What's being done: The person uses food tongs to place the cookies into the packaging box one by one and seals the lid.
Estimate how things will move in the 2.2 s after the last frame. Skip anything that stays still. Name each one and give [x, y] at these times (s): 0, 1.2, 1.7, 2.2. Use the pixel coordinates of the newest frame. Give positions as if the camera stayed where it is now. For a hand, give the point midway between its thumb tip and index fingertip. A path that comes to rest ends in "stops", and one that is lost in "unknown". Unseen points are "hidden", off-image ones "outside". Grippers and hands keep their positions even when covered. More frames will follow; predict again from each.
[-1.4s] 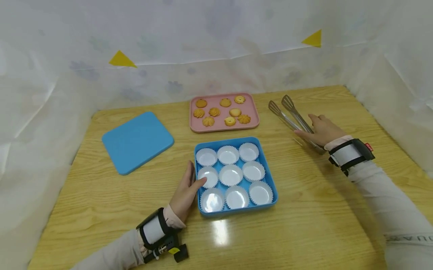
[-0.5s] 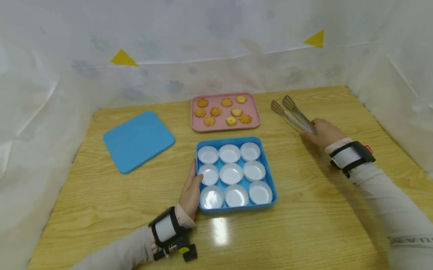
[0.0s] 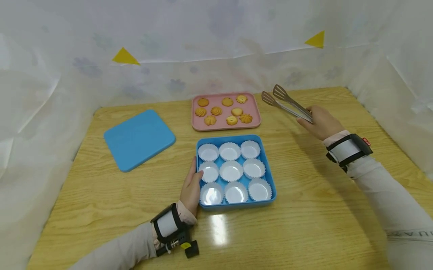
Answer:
metal food tongs: [293, 107] [248, 105] [249, 105] [251, 109]
right hand: [303, 115] [259, 110] [260, 111] [265, 117]

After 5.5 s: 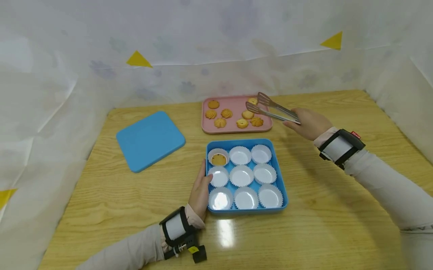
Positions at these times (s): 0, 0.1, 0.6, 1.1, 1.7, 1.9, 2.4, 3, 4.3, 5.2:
metal food tongs: [276, 111] [276, 110] [272, 107] [274, 107] [273, 109] [277, 109] [283, 130] [275, 160] [271, 162] [279, 134]
pale swirl cookie: [252, 101] [252, 101] [252, 101] [254, 101] [254, 101] [256, 101] [252, 118] [241, 152] [241, 158] [241, 160]
right hand: [289, 121] [288, 120] [285, 117] [286, 117] [286, 117] [290, 119] [299, 142] [295, 169] [288, 170] [297, 143]

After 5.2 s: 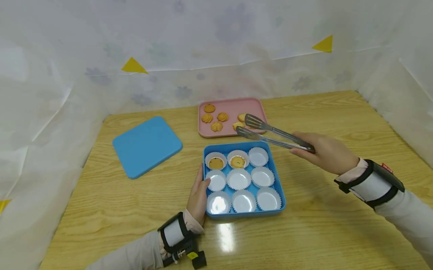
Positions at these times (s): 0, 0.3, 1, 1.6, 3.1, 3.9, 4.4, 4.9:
metal food tongs: [275, 136] [278, 130] [278, 127] [277, 128] [293, 152] [287, 157] stops
golden flower-shaped cookie: [252, 124] [252, 124] [252, 124] [253, 124] [258, 144] [259, 155] [257, 156] [257, 159]
right hand: [292, 144] [292, 137] [291, 134] [291, 136] [314, 162] [309, 162] [304, 162] [302, 161]

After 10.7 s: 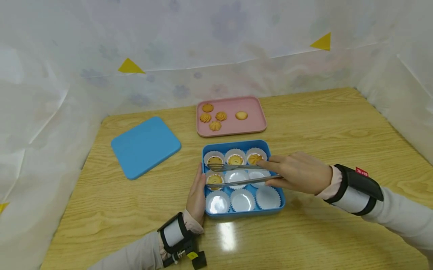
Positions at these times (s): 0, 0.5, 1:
metal food tongs: [246, 174] [251, 163] hidden
right hand: [263, 175] [269, 164] unknown

